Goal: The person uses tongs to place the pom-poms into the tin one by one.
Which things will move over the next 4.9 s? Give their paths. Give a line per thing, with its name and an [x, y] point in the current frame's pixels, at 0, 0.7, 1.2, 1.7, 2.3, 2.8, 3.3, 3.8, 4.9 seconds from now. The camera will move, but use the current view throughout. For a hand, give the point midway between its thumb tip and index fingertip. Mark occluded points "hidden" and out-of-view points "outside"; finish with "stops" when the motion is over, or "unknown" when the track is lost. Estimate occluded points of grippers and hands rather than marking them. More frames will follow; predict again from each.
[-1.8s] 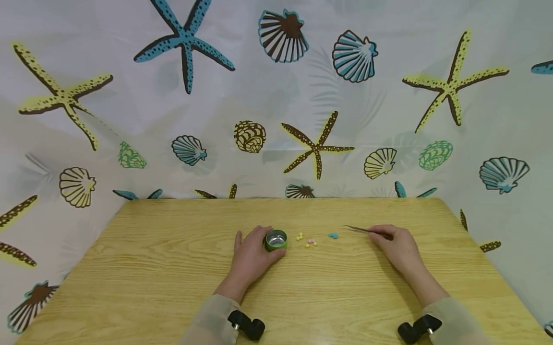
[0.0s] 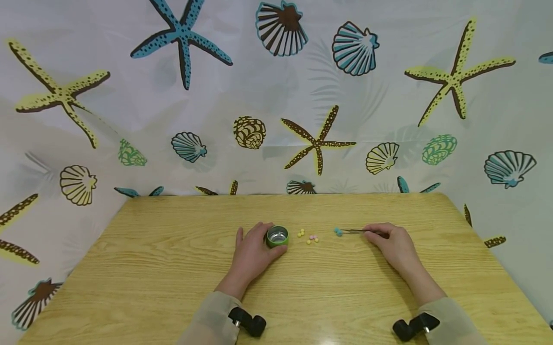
larger blue pom-pom: [340, 233] [339, 233] [339, 233] [339, 233] [339, 233] [339, 233] [341, 234] [343, 233] [334, 221]

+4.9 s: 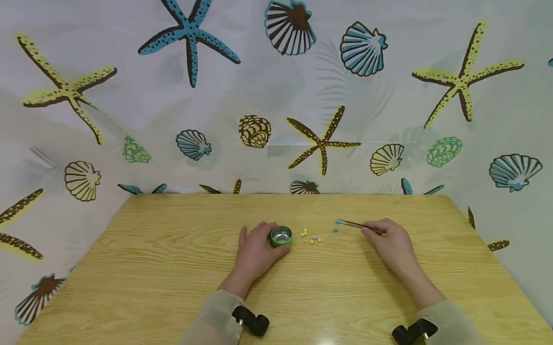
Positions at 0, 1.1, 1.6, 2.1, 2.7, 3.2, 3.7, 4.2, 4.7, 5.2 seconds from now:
metal tweezers: [361, 226] [317, 226] [311, 230] [310, 231] [310, 231] [320, 224] [339, 222] [351, 221] [360, 225] [361, 228]
larger blue pom-pom: [338, 221] [294, 224] [289, 229] [287, 232] [287, 236] hidden hidden hidden hidden hidden
right hand: [339, 221] [299, 222] [294, 226] [292, 228] [292, 227] [303, 220] [321, 218] [331, 217] [339, 220] [339, 223]

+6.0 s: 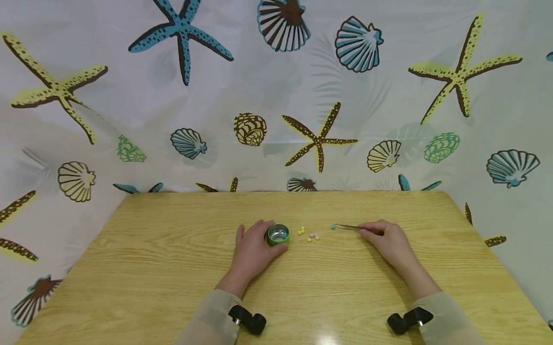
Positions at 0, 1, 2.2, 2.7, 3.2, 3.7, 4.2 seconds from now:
metal tweezers: [358, 228] [358, 228] [358, 225] [353, 222] [328, 219] [312, 223] [309, 228]
smaller blue pom-pom: [333, 227] [333, 227] [332, 224] [328, 217] [303, 216] [286, 221] [285, 229]
right hand: [337, 222] [337, 223] [337, 220] [332, 216] [310, 215] [295, 218] [292, 223]

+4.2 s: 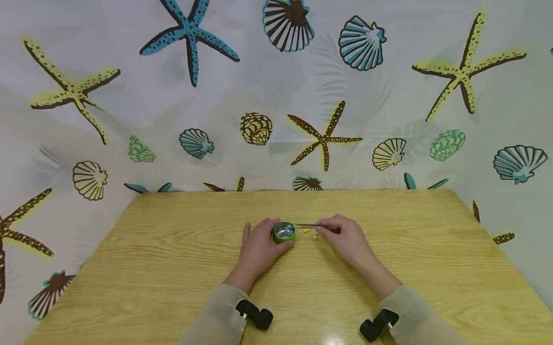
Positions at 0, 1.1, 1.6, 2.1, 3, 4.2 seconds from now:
metal tweezers: [314, 226] [327, 220] [334, 221] [333, 224] stops
right hand: [298, 221] [309, 216] stops

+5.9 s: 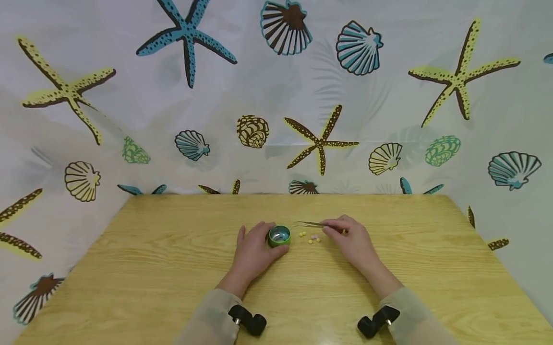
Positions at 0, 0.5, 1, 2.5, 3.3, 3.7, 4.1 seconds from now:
metal tweezers: [319, 225] [330, 229] [329, 230] [313, 224] [308, 229] [319, 225] [329, 227]
yellow pom-pom: [304, 233] [304, 233] [305, 232] [289, 223] [284, 236] hidden hidden
right hand: [303, 221] [311, 223] [311, 225] [297, 221] [292, 223] [303, 221] [311, 222]

